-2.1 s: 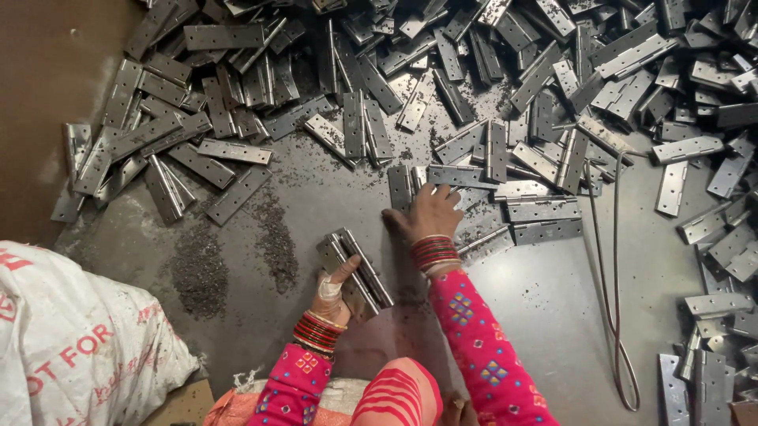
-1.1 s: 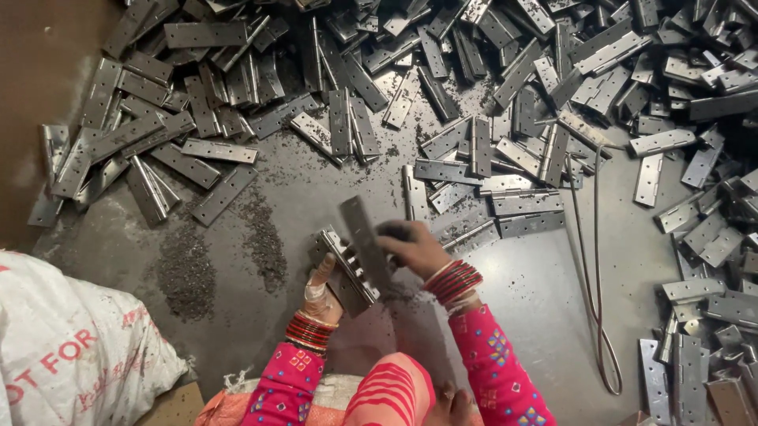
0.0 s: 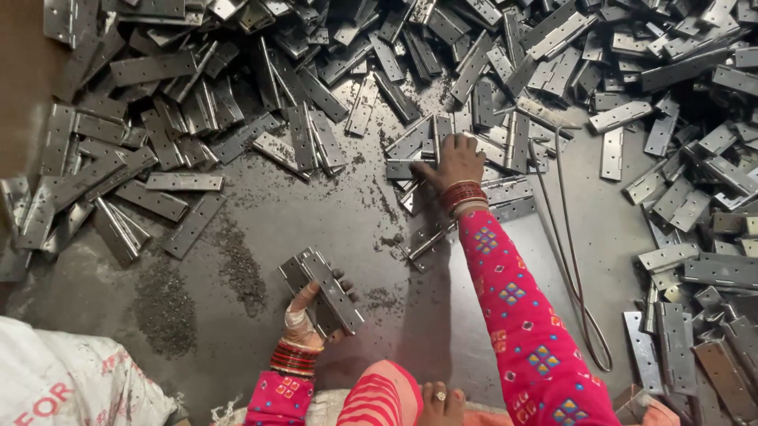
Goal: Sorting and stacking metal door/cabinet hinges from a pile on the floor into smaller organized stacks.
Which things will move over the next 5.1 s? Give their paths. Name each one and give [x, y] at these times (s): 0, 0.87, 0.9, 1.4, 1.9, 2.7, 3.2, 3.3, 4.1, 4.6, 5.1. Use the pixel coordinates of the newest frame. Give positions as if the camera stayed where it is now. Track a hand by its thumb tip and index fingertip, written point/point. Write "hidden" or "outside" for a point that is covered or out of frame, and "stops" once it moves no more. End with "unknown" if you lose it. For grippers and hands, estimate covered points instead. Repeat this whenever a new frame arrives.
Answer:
bunch of steel hinges: [323, 292] [324, 291] [324, 288] [311, 299] [318, 300] [315, 308] [323, 302] [322, 306] [355, 308] [321, 270] [326, 260]
open steel hinge: hidden hidden hidden [416, 239] [439, 247] stops
left hand: [313, 284]/[336, 271] [308, 288]/[340, 267] [305, 290]/[339, 269] [306, 289]/[335, 272] [304, 291]/[329, 274] [305, 291]/[334, 277] [310, 294]/[341, 282] [312, 292]/[342, 280] [349, 294]/[355, 274] [329, 291]/[303, 239] [319, 276]/[313, 246]
right hand: [411, 163]/[446, 142] [379, 239]/[396, 228] [368, 246]/[384, 235] [406, 231]/[401, 220] [395, 178]/[384, 150] [418, 193]/[413, 175] [439, 217]/[432, 203] [437, 220]/[428, 206] [366, 286]/[375, 269] [336, 311]/[328, 224] [329, 290]/[327, 244]

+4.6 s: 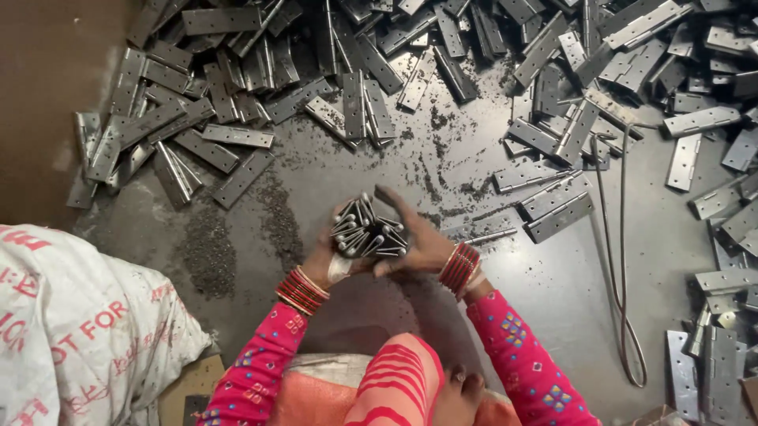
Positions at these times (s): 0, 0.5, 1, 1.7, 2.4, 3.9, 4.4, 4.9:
bunch of steel hinges: [367, 231] [370, 225] [491, 264] [500, 301] [537, 305] [692, 348] outside hidden
left hand: [371, 252]/[354, 200] [361, 239]/[359, 210] [477, 291]/[460, 222] [484, 320]/[495, 270] [512, 311]/[536, 270] [715, 383]/[736, 343] [560, 295]/[570, 255] [519, 260]/[515, 230]
right hand: [375, 271]/[380, 188] [369, 253]/[373, 210] [473, 305]/[486, 239] [476, 327]/[503, 277] [507, 337]/[543, 288] outside outside outside

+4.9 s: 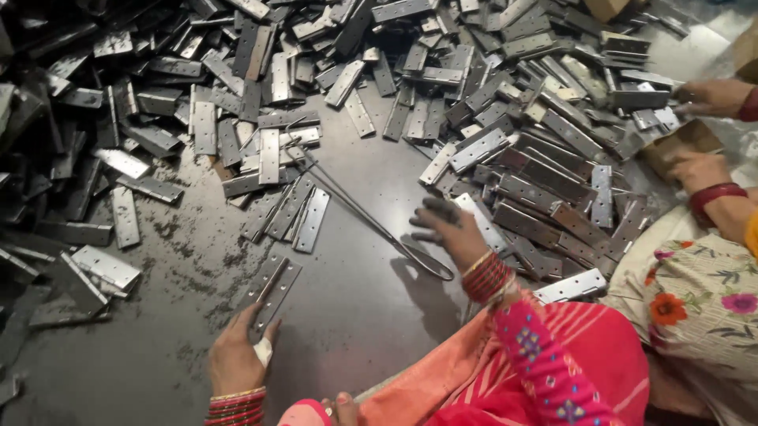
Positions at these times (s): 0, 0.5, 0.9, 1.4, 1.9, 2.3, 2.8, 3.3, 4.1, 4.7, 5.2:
open steel hinge: [268, 292] [277, 292] [287, 295] [307, 321] [362, 283] [380, 290] [384, 289] [382, 285] [375, 284] hidden hidden
steel hinge: [311, 220] [311, 220] [311, 220] [311, 220] [310, 227] [310, 256] [306, 257] [308, 269] hidden hidden hidden
left hand: [278, 319]/[257, 300] [265, 312]/[245, 304] [273, 310]/[256, 303] [272, 353]/[252, 341] [304, 264]/[288, 254] [292, 267]/[282, 265] [289, 266]/[284, 259] [296, 278]/[288, 263] [282, 237]/[272, 231] [268, 248]/[258, 243] [291, 275]/[289, 270]
right hand: [429, 211]/[428, 201] [343, 334]/[341, 324] [331, 336]/[332, 319] [307, 340]/[291, 322] [351, 278]/[351, 272] [376, 248]/[367, 258] [363, 255]/[360, 266] [375, 249]/[364, 261] [368, 251]/[361, 258] [438, 197]/[434, 194] [366, 242]/[367, 228]

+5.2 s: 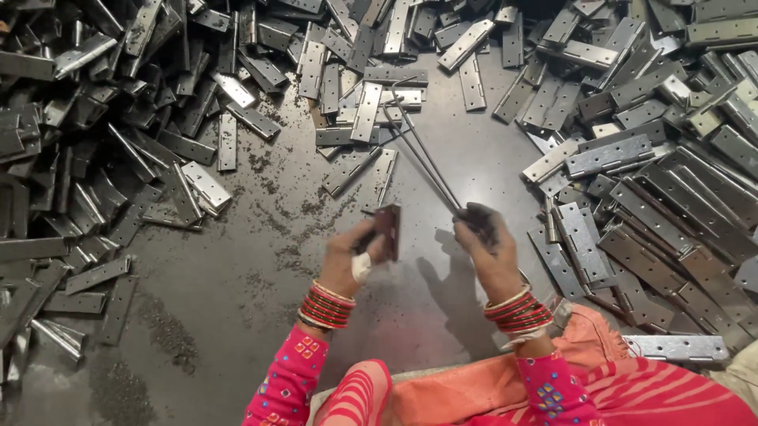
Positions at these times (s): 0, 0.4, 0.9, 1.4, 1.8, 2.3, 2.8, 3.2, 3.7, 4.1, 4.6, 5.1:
bunch of steel hinges: [386, 233] [447, 252] [469, 241] [464, 242] [460, 242] [496, 242] [488, 238] [482, 242] [474, 244] [446, 240] [460, 255] [460, 253]
left hand: [379, 234]/[377, 227] [409, 221]/[405, 211] [359, 172]/[350, 159] [369, 181]/[356, 173] [400, 182]/[385, 168] [371, 173]/[371, 156] [367, 140]/[360, 79] [364, 135]/[361, 111] [381, 170]/[364, 140] [428, 248]/[407, 222] [436, 216]/[435, 205] [440, 163]/[423, 147]
right hand: [468, 224]/[473, 207] [447, 233]/[442, 228] [455, 233]/[457, 232] [448, 234]/[451, 232] [446, 237]/[448, 233] [486, 223]/[487, 226] [477, 222]/[481, 215] [471, 225]/[474, 221] [464, 226]/[463, 226] [441, 234]/[439, 231] [467, 242]/[452, 236] [465, 241]/[451, 236]

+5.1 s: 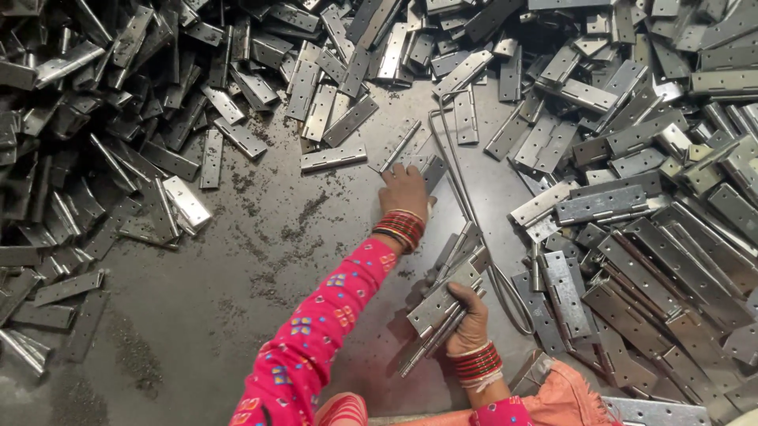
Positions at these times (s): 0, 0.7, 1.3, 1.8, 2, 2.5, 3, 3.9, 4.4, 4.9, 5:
bunch of steel hinges: [448, 296] [445, 298] [445, 294] [445, 277] [444, 283] [389, 337] outside outside [297, 381] [448, 301] [528, 319]
left hand: [433, 195]/[417, 177] [341, 167]/[345, 145] [350, 175]/[336, 142] [356, 138]/[344, 109] [366, 152]/[351, 133] [402, 349]/[389, 302] outside/[275, 351] [317, 401]/[284, 343] [334, 370]/[323, 321] [435, 390]/[414, 325] [485, 411]/[471, 338]
right hand: [453, 284]/[439, 276] [455, 288]/[441, 273] [453, 288]/[442, 279] [454, 282]/[437, 271] [451, 282]/[435, 278] [409, 308]/[406, 295] outside/[324, 336] [296, 399]/[343, 327] [316, 371]/[336, 318] outside outside

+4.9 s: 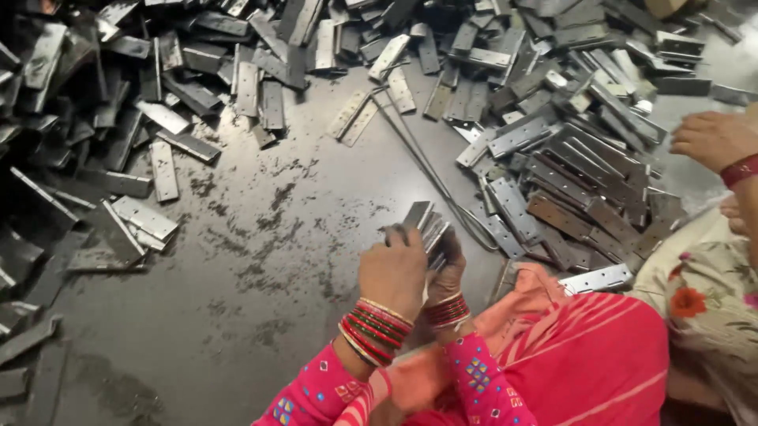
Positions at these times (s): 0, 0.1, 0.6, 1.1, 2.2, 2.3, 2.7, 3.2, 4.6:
bunch of steel hinges: [423, 234] [486, 228] [644, 123] [626, 94] hidden hidden hidden hidden hidden
open steel hinge: [353, 117] [353, 117] [353, 117] [353, 117] [380, 164] [419, 212] [409, 218] [419, 215] [262, 249]
long bent wire loop: [429, 166] [429, 166] [429, 166] [447, 152] [446, 143] [457, 149] stops
left hand: [431, 278]/[403, 230] [471, 270]/[449, 215] [426, 274]/[411, 240] [397, 280]/[384, 257] [386, 189]/[371, 193] [411, 233]/[399, 232] [370, 224]/[352, 209] [387, 243]/[384, 238] [275, 235]/[257, 233]
right hand: [671, 157]/[663, 146] [685, 167]/[680, 153] [719, 159]/[708, 159] [511, 193]/[523, 178] [448, 184]/[455, 179] [425, 204]/[422, 204] [415, 221]/[404, 199] [417, 215]/[414, 217] [512, 143]/[511, 131]

